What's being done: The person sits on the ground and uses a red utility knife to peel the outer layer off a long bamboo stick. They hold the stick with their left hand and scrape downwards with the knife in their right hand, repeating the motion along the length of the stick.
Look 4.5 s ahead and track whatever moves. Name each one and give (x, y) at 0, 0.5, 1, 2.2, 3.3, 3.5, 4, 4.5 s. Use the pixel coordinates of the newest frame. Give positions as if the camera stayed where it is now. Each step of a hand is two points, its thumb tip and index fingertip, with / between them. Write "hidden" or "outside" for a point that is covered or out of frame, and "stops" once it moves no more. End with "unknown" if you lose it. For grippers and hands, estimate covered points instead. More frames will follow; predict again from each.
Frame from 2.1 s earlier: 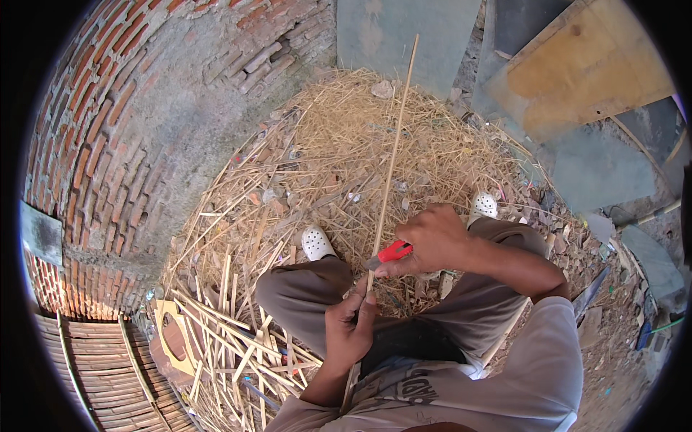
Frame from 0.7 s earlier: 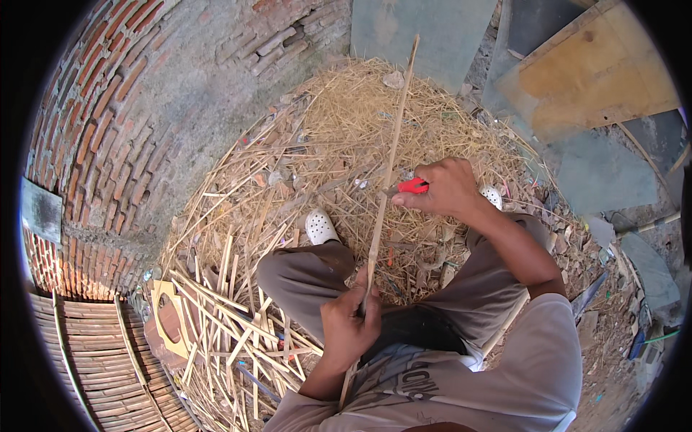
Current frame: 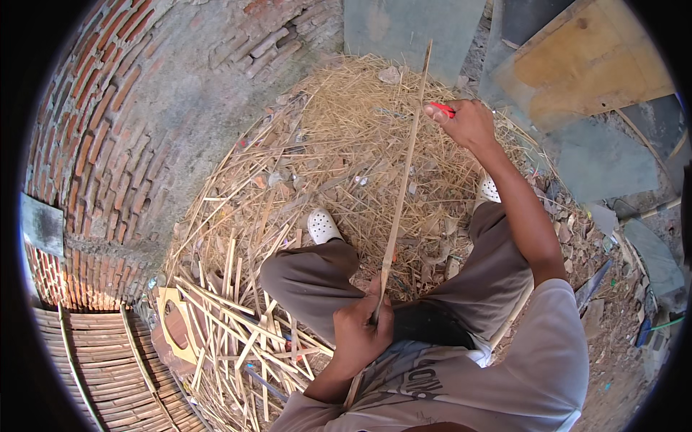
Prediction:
long bamboo stick: (396, 225) (440, 245) (387, 219) (392, 222) (387, 207) (387, 210) (394, 204) (440, 223)
red utility knife: (442, 110) (430, 146) (414, 190) (420, 134) (409, 190) (407, 195) (418, 148) (486, 82)
left hand: (384, 302)/(381, 281) (404, 330)/(404, 305) (384, 286)/(381, 264) (387, 301)/(382, 278) (378, 276)/(391, 261) (378, 277)/(390, 262) (385, 277)/(396, 260) (412, 308)/(422, 291)
right hand: (422, 113)/(451, 123) (506, 81)/(512, 101) (400, 213)/(432, 188) (399, 150)/(429, 140) (395, 203)/(427, 180) (392, 216)/(422, 194) (400, 172)/(431, 150) (470, 71)/(481, 91)

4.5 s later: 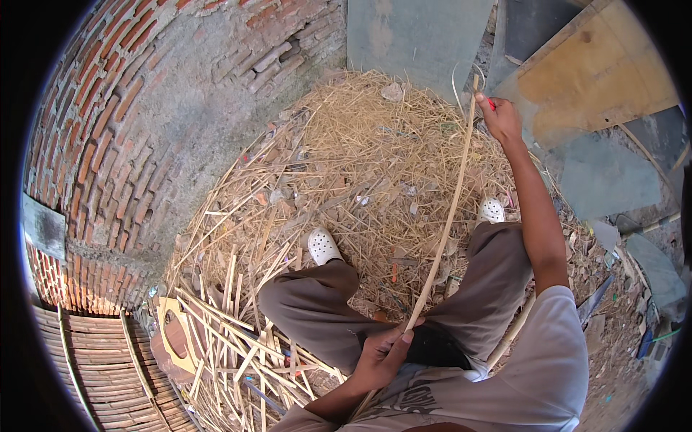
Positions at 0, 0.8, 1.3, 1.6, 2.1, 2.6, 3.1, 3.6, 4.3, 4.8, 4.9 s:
long bamboo stick: (439, 254) (388, 247) (386, 246) (421, 270) (429, 260) (383, 247) (383, 247) (422, 258) (383, 236) (378, 237) (376, 236)
red utility knife: (491, 104) (411, 198) (412, 199) (474, 111) (449, 152) (413, 205) (411, 179) (474, 98) (402, 255) (398, 249) (397, 247)
left hand: (408, 337)/(419, 319) (380, 309)/(381, 288) (382, 313)/(381, 292) (400, 339)/(403, 319) (399, 341)/(409, 323) (365, 313)/(383, 301) (367, 310)/(386, 299) (388, 338)/(407, 327) (365, 282)/(377, 298) stops
right hand: (474, 93)/(486, 113) (393, 218)/(429, 203) (394, 212)/(428, 194) (455, 103)/(473, 127) (500, 100)/(503, 129) (397, 226)/(427, 205) (390, 196)/(422, 181) (452, 91)/(470, 110) (389, 278)/(417, 249) (387, 275)/(415, 242) (385, 271)/(414, 237)

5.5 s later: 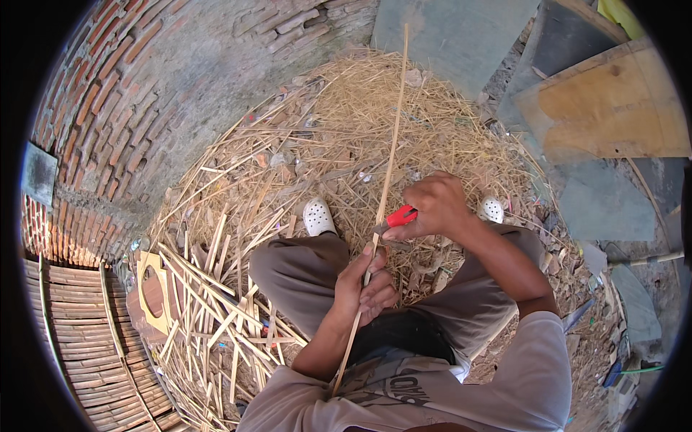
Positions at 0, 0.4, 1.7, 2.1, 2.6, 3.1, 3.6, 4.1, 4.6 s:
long bamboo stick: (382, 210) (379, 212) (390, 213) (412, 219) (407, 205) (432, 186) (454, 176) (357, 91) (377, 140)
red utility knife: (402, 216) (402, 212) (416, 201) (450, 142) (465, 131) (480, 119) (498, 115) (430, 154) (449, 143)
left hand: (365, 244)/(374, 269) (362, 248)/(369, 273) (370, 267)/(379, 289) (383, 284)/(387, 307) (388, 270)/(389, 290) (408, 236)/(419, 238) (392, 303)/(383, 289) (407, 210)/(421, 166) (345, 209)/(348, 227)
right hand: (388, 238)/(423, 210) (386, 231)/(417, 203) (394, 221)/(427, 206) (428, 146)/(452, 152) (481, 113)/(491, 144) (461, 99)/(458, 116) (483, 92)/(481, 108) (417, 163)/(421, 159) (430, 154)/(450, 147)

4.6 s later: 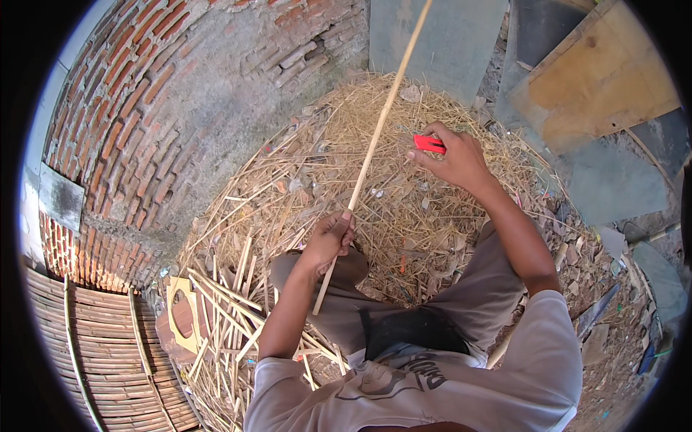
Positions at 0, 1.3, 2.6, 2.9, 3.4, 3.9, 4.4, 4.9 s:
long bamboo stick: (370, 151) (398, 184) (383, 171) (393, 178) (403, 200) (382, 205) (408, 167) (420, 201)
red utility knife: (429, 144) (422, 149) (409, 189) (411, 179) (428, 155) (425, 168) (421, 183) (466, 111)
left hand: (349, 212)/(353, 228) (390, 256)/(389, 246) (379, 219)/(391, 217) (391, 228)/(398, 220) (393, 261)/(402, 255) (371, 273)/(383, 270) (398, 236)/(400, 225) (395, 278)/(397, 268)
right hand: (413, 155)/(432, 147) (406, 161)/(437, 151) (395, 205)/(423, 190) (398, 195)/(427, 178) (414, 168)/(441, 155) (473, 102)/(488, 125) (406, 200)/(437, 180) (449, 111)/(474, 122)

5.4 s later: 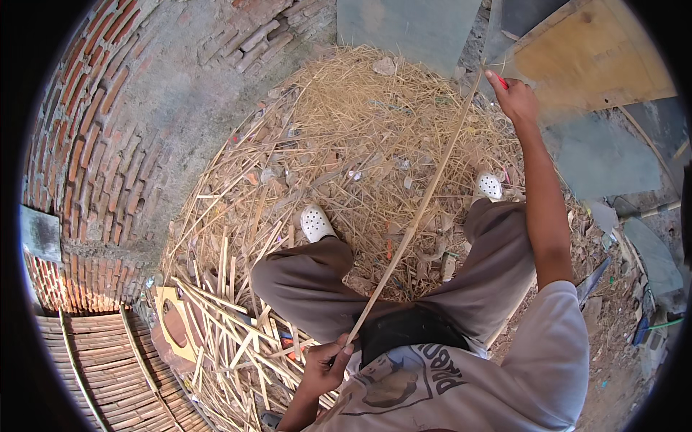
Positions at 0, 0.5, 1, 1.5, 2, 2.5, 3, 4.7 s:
long bamboo stick: (416, 220) (336, 195) (372, 162) (401, 163) (423, 211) (402, 209) (389, 206) (411, 214)
red utility knife: (502, 82) (450, 117) (400, 165) (431, 121) hidden hidden hidden (491, 92)
left hand: (349, 348)/(353, 339) (336, 271)/(341, 256) (373, 229)/(374, 210) (385, 270)/(387, 258) (350, 342)/(352, 339) (318, 347)/(322, 338) (312, 345)/(316, 336) (334, 331)/(342, 332)
right hand: (487, 73)/(505, 95) (427, 117)/(452, 133) (385, 195)/(420, 172) (410, 133)/(442, 125) (488, 73)/(501, 101) (506, 75)/(509, 105) (496, 75)/(499, 102) (509, 63)/(484, 68)

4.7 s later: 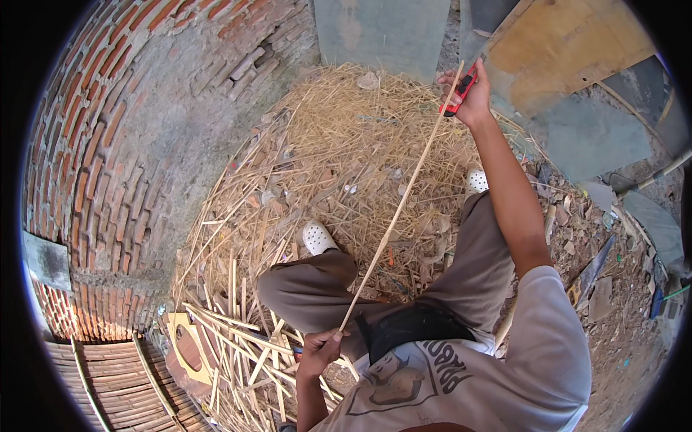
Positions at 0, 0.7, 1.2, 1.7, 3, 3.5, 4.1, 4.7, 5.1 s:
long bamboo stick: (397, 214) (318, 212) (349, 176) (349, 188) (364, 215) (417, 248) (399, 203) (356, 198) (358, 203)
red utility knife: (461, 91) (422, 118) (370, 183) (364, 201) (390, 145) (413, 122) (441, 97) (378, 212) (381, 176)
left hand: (339, 335)/(347, 336) (329, 280)/(340, 273) (353, 242)/(356, 228) (356, 260)/(359, 248) (356, 324)/(357, 315) (334, 374)/(336, 365) (364, 313)/(374, 317) (350, 245)/(364, 259) (359, 253)/(370, 271)
right hand: (474, 60)/(451, 70) (412, 131)/(428, 113) (358, 205)/(388, 183) (356, 208)/(388, 187) (376, 154)/(404, 149) (449, 77)/(469, 95) (424, 76)/(423, 96) (370, 232)/(399, 204) (366, 199)/(399, 175)

